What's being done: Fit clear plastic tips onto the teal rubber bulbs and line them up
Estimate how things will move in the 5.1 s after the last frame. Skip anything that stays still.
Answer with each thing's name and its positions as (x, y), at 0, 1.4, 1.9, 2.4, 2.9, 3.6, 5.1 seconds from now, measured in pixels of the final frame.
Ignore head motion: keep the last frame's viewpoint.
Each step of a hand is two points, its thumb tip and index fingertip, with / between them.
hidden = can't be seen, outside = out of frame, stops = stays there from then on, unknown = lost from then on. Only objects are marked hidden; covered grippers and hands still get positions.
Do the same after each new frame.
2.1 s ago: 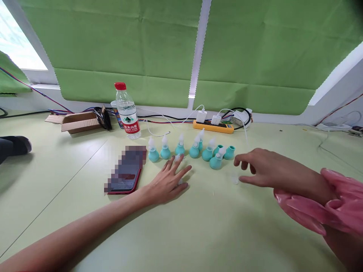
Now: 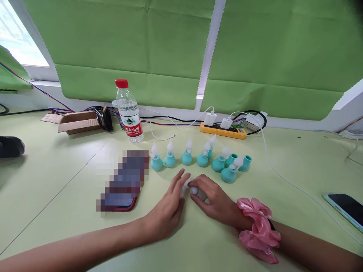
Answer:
clear plastic connector tube: (184, 189) (190, 198) (190, 193) stops
clear plastic connector tube: hidden (208, 190) (211, 199) stops
left hand: (180, 199)/(190, 176) (187, 203)/(189, 195) (186, 199)/(190, 191) (190, 198)/(192, 195) (190, 197)/(191, 196) (186, 195)/(190, 196) (184, 196)/(191, 195)
right hand: (194, 196)/(187, 189) (204, 187)/(200, 185) (198, 192)/(195, 192) (197, 199)/(194, 202) (195, 197)/(191, 197) (196, 198)/(191, 199) (194, 197)/(191, 194)

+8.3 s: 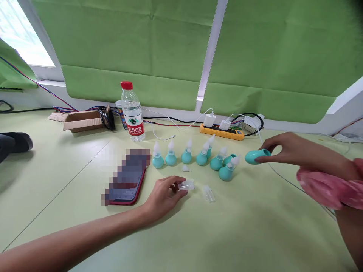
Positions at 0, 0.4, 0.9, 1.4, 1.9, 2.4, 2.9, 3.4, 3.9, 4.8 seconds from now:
teal rubber bulb: (257, 156) (228, 208) (208, 186) (203, 194) (206, 208) (216, 183) (212, 183) (213, 185) (213, 191) (175, 169)
clear plastic connector tube: (186, 186) (185, 184) (185, 184) (188, 192) (195, 209) (200, 181) (198, 180) (198, 181) (198, 184) (175, 161)
translucent white cone tip: (191, 182) (191, 182) (191, 182) (191, 182) (191, 182) (186, 181) (182, 180) (186, 177) (187, 179) (175, 158)
left hand: (186, 191)/(185, 183) (185, 189)/(183, 180) (184, 190)/(184, 178) (190, 197)/(189, 190) (189, 214)/(194, 214) (189, 193)/(196, 181) (185, 184)/(188, 175) (189, 178)/(189, 176) (191, 181)/(189, 180) (179, 163)/(176, 159)
right hand: (257, 159)/(265, 155) (234, 219)/(219, 200) (205, 188)/(201, 188) (201, 192)/(199, 191) (204, 216)/(207, 217) (202, 192)/(210, 193) (198, 190)/(208, 192) (199, 189)/(208, 192) (197, 196)/(208, 200) (196, 189)/(191, 171)

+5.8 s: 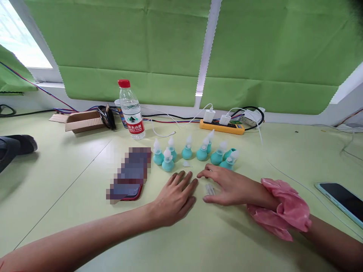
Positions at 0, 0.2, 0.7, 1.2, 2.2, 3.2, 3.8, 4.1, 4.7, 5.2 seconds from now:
clear plastic connector tube: (210, 190) (210, 191) (208, 194) (192, 183) (192, 182) (193, 183) (192, 186) (191, 190) stops
left hand: (195, 199)/(199, 181) (190, 196)/(198, 188) (188, 187)/(193, 186) (189, 184)/(190, 181) (187, 182)/(191, 178) (184, 187)/(193, 177) (199, 194)/(198, 196) (197, 196)/(194, 202) (194, 186)/(197, 194) (195, 191)/(192, 178)
right hand: (205, 198)/(198, 180) (210, 196)/(205, 191) (211, 202)/(199, 194) (194, 191)/(187, 177) (193, 189)/(190, 178) (192, 188)/(197, 182) (192, 196)/(192, 184) (193, 198)/(192, 186) (262, 133)/(261, 132) (234, 160)/(227, 152)

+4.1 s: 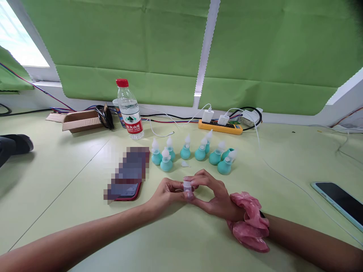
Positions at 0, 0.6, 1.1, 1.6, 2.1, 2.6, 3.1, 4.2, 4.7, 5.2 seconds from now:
teal rubber bulb: (166, 165) (166, 165) (166, 165) (250, 132) (208, 179) (204, 185) hidden hidden hidden hidden
teal rubber bulb: (227, 154) (227, 154) (229, 154) (253, 131) (208, 180) (204, 185) (203, 188) (212, 211) (214, 190) (211, 187)
clear plastic connector tube: (188, 190) (188, 187) (188, 186) (188, 185) (186, 188) (189, 186) (189, 191) (208, 227) (204, 191) (199, 183)
translucent white cone tip: (184, 163) (184, 163) (184, 163) (184, 163) (184, 163) (184, 163) (184, 163) (184, 163) (187, 167) (192, 174)
left hand: (195, 196)/(192, 202) (192, 186)/(195, 194) (193, 191)/(190, 179) (195, 194)/(191, 176) (194, 197)/(188, 186) (193, 190)/(190, 180) (194, 199)/(194, 189) (196, 188)/(206, 176) (181, 179)/(192, 170) (195, 179)/(194, 168)
right hand: (191, 198)/(190, 187) (259, 133)/(258, 132) (232, 160)/(225, 152) (249, 140)/(260, 129) (202, 184)/(198, 178) (200, 185)/(197, 185) (201, 187)/(197, 188) (217, 240)/(210, 232) (209, 204)/(203, 202) (197, 193)/(197, 192)

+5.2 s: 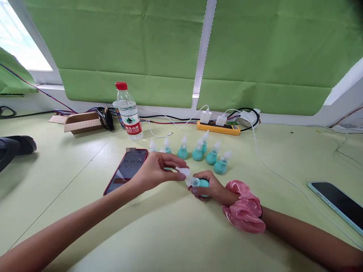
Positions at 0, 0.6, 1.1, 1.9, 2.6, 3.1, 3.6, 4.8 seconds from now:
teal rubber bulb: (203, 185) (202, 186) (202, 185) (196, 179) (198, 164) (190, 166) stops
teal rubber bulb with tip: (153, 152) (153, 152) (153, 152) (153, 152) (153, 152) hidden hidden (156, 215)
teal rubber bulb with tip: (167, 150) (167, 150) (167, 150) (167, 150) (167, 150) (167, 150) (166, 158) (193, 208)
clear plastic connector tube: (192, 181) (191, 181) (192, 179) (189, 173) (194, 160) (192, 159) stops
translucent white cone tip: (162, 150) (162, 150) (162, 150) hidden hidden hidden hidden (166, 174)
translucent white cone tip: (184, 172) (183, 176) (185, 175) (184, 166) (191, 156) (194, 152) stops
left hand: (186, 177)/(186, 167) (184, 181)/(186, 173) (188, 181)/(189, 173) (187, 172)/(187, 161) (175, 156)/(179, 145) (171, 159)/(168, 135) (168, 150)/(165, 150) (184, 170)/(175, 167)
right hand: (190, 191)/(191, 191) (189, 189)/(191, 191) (189, 189)/(194, 191) (188, 183)/(189, 171) (194, 167)/(193, 157) (195, 166)/(194, 158) (193, 170)/(196, 156) (181, 200)/(184, 203)

